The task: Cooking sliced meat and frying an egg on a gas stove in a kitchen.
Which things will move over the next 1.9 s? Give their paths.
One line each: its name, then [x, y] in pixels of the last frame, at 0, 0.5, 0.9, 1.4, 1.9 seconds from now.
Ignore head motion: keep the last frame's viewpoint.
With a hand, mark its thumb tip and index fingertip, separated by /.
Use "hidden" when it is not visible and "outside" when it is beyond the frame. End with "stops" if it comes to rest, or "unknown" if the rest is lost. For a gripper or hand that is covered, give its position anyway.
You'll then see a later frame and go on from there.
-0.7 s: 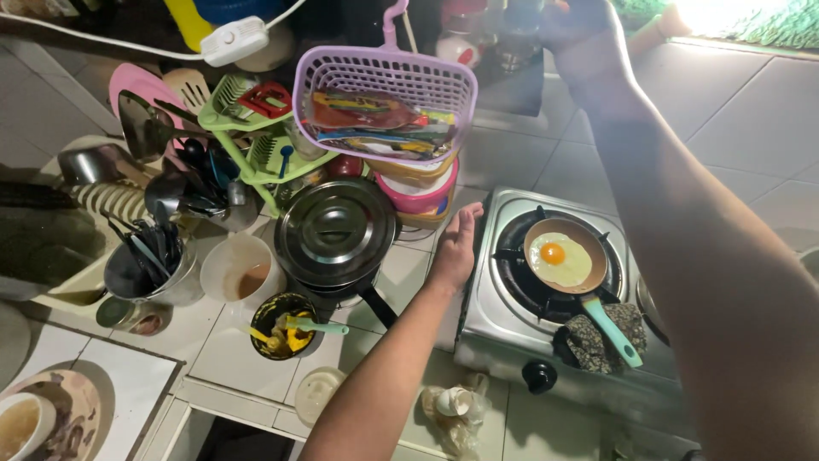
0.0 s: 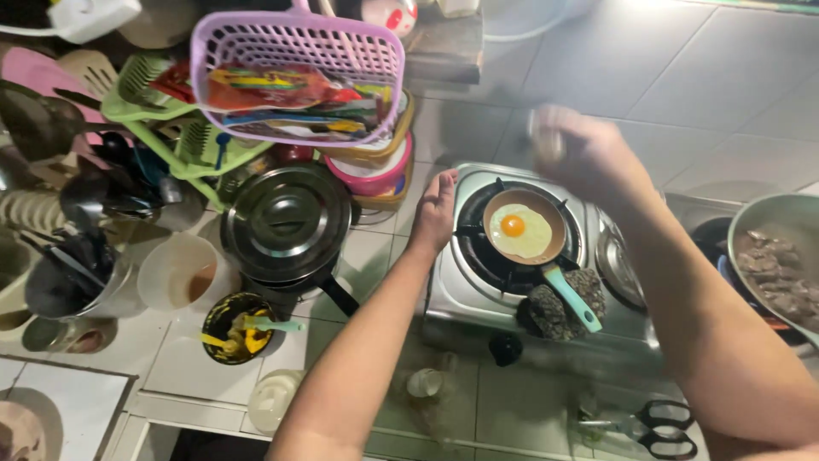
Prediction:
small seasoning shaker: [548, 142] [555, 212] [549, 212] [573, 201] [464, 3]
left hand: [443, 175]/[456, 171] [493, 188]/[495, 173] [487, 193]/[487, 176] [462, 193]/[462, 176] [436, 184]/[436, 172]
right hand: [535, 155]/[538, 118] [556, 231]/[556, 197] [549, 230]/[552, 195] [564, 216]/[570, 183] [470, 10]/[499, 0]

